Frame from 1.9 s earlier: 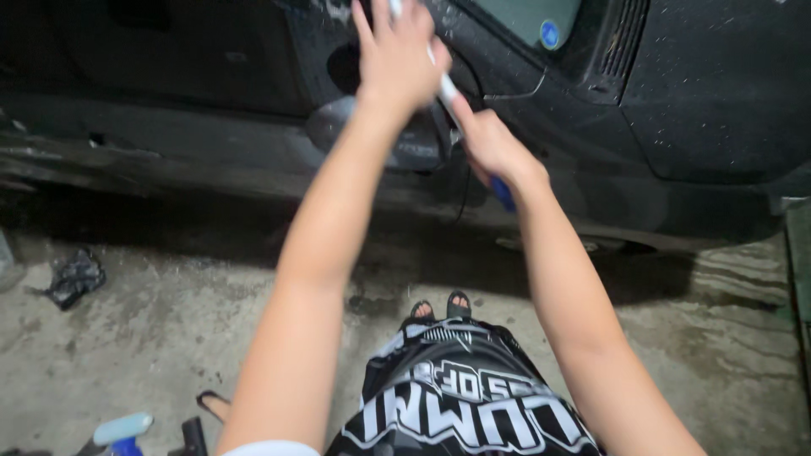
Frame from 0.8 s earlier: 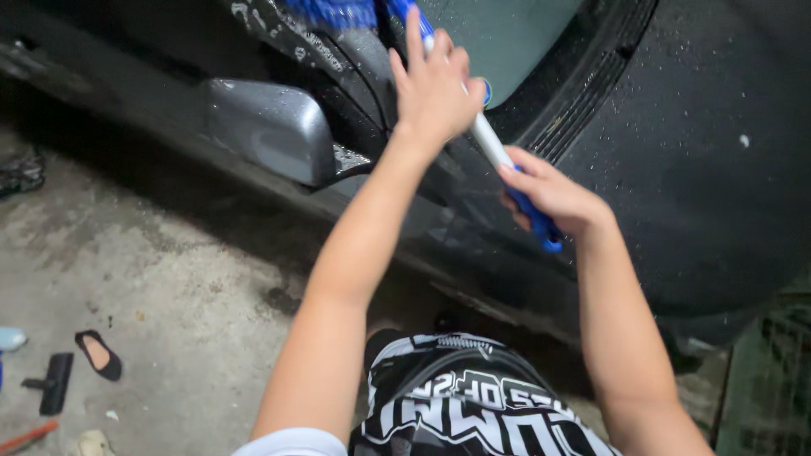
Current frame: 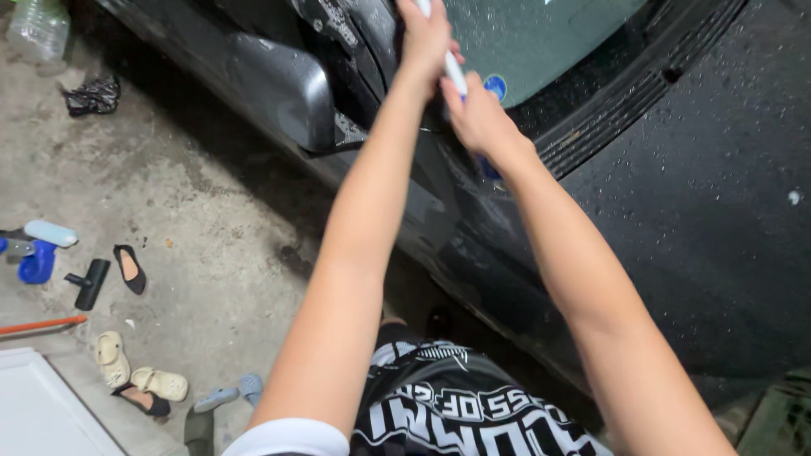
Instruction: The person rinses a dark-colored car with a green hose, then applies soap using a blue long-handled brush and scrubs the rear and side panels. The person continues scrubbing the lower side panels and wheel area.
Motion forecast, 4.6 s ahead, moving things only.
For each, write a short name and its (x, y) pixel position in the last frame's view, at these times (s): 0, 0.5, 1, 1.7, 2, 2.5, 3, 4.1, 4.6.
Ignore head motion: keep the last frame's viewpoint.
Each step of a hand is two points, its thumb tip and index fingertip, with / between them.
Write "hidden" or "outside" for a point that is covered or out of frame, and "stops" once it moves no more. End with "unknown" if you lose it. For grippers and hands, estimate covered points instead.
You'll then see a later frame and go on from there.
blue long-handled wash brush: (428, 19) (449, 27) (400, 87) (269, 148) (267, 161) (339, 179) (357, 234) (313, 164) (282, 155)
left hand: outside (468, 27)/(467, 44) (413, 84)/(419, 93) (291, 159)/(308, 159) (287, 171)/(305, 172) (337, 150)/(351, 160) (336, 185)/(357, 189) (304, 132)/(324, 144) (276, 122)/(298, 135)
right hand: (447, 86)/(462, 88) (477, 111)/(495, 108) (414, 165)/(433, 137) (276, 257)/(308, 258) (283, 265)/(315, 258) (329, 226)/(336, 240) (367, 254)/(363, 281) (307, 163)/(298, 173) (268, 157)/(266, 170)

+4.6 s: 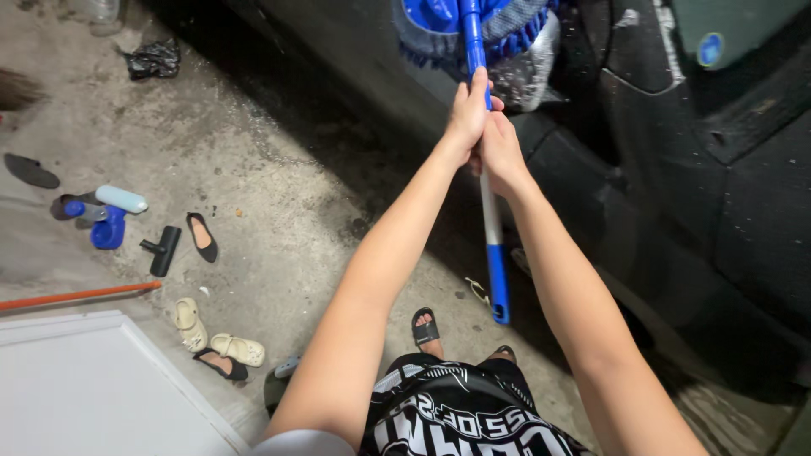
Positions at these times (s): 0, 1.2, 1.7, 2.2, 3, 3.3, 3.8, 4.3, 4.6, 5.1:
blue long-handled wash brush: (483, 114) outside outside outside outside outside outside outside outside (379, 15)
left hand: (480, 78)/(487, 93) outside outside outside outside outside outside outside outside outside/(392, 2)
right hand: (483, 114)/(470, 129) outside outside outside outside outside outside outside outside (360, 29)/(355, 15)

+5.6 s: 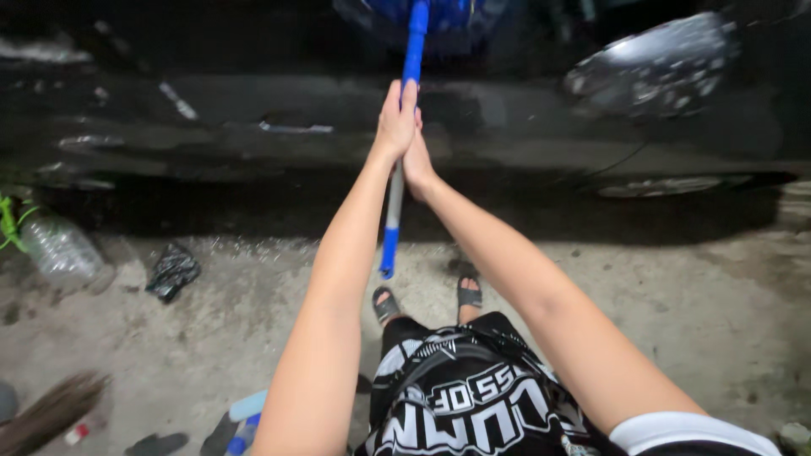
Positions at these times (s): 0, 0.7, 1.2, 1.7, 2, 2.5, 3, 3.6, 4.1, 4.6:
blue long-handled wash brush: (407, 108) (386, 152) (290, 159) (247, 107) (184, 115) (152, 131) (145, 80) (153, 106) (124, 168) (89, 167)
left hand: (413, 82)/(419, 90) (387, 135)/(379, 132) (267, 137)/(292, 144) (228, 77)/(256, 86) (154, 79)/(186, 85) (123, 96)/(161, 107) (98, 44)/(147, 52) (124, 79)/(160, 93) (113, 148)/(139, 153) (82, 155)/(105, 156)
right hand: (410, 119)/(396, 114) (372, 172)/(365, 173) (294, 166)/(299, 174) (248, 114)/(244, 126) (187, 114)/(179, 121) (152, 129)/(146, 144) (147, 78)/(147, 100) (154, 119)/(158, 124) (115, 182)/(116, 189) (86, 174)/(87, 185)

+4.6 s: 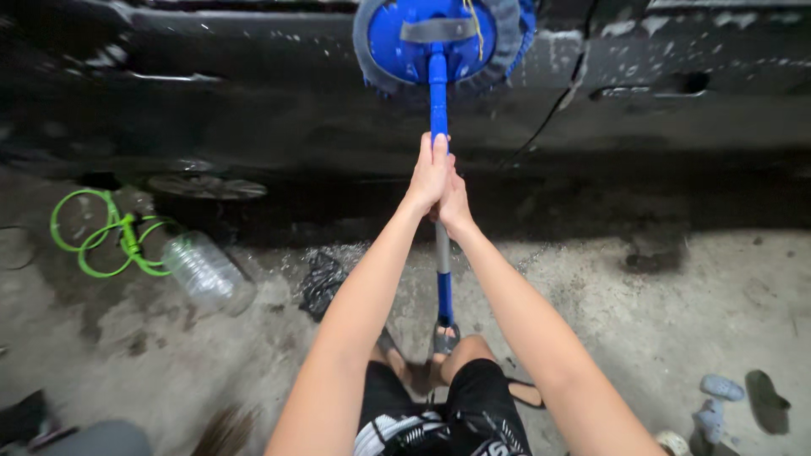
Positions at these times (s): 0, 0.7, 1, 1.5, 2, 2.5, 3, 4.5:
blue long-handled wash brush: (440, 152) (421, 180) (415, 182) (405, 167) (256, 160) (391, 146) (414, 170) (340, 155)
left hand: (442, 135)/(448, 138) (418, 165)/(429, 159) (414, 174)/(419, 164) (407, 155)/(410, 139) (242, 145)/(243, 133) (393, 162)/(388, 149) (414, 182)/(417, 175) (334, 163)/(352, 163)
right hand: (449, 158)/(428, 174) (431, 167)/(412, 165) (420, 201)/(409, 190) (400, 212)/(405, 190) (292, 191)/(288, 171) (386, 192)/(385, 192) (389, 209)/(393, 202) (354, 194)/(354, 195)

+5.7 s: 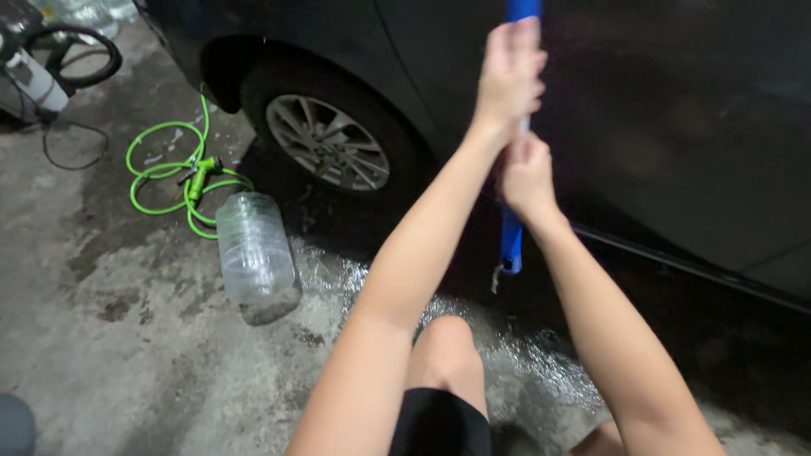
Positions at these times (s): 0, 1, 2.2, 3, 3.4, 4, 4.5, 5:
blue long-handled wash brush: (522, 63) (345, 71) (433, 138) (413, 139) (403, 130) (383, 91) (374, 81) (342, 52)
left hand: (528, 33)/(526, 29) (331, 48)/(321, 40) (434, 138)/(421, 120) (414, 137)/(402, 125) (406, 124)/(403, 123) (383, 82)/(386, 96) (376, 70)/(381, 88) (338, 36)/(347, 47)
right hand: (516, 133)/(503, 157) (370, 122)/(369, 147) (437, 199)/(429, 204) (425, 194)/(420, 214) (423, 185)/(420, 215) (401, 155)/(399, 180) (399, 154)/(393, 170) (360, 114)/(351, 140)

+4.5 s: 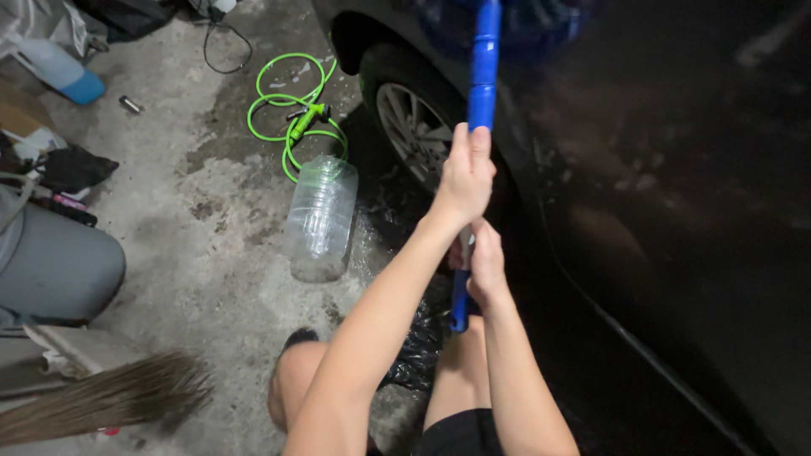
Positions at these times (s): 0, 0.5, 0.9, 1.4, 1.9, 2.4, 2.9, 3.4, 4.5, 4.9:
blue long-handled wash brush: (479, 133) (455, 90) outside outside (321, 111) (322, 63) (389, 64) (350, 7) outside outside
left hand: (482, 129)/(484, 144) (454, 76)/(464, 85) outside outside (321, 101)/(326, 94) (319, 61)/(319, 42) (367, 47)/(403, 47) outside outside outside
right hand: (475, 218)/(460, 234) (448, 163)/(429, 183) (342, 97)/(325, 113) (335, 84)/(318, 106) (321, 153)/(319, 175) (330, 130)/(322, 158) (359, 132)/(357, 147) (339, 109)/(337, 114) outside (313, 13)/(311, 50)

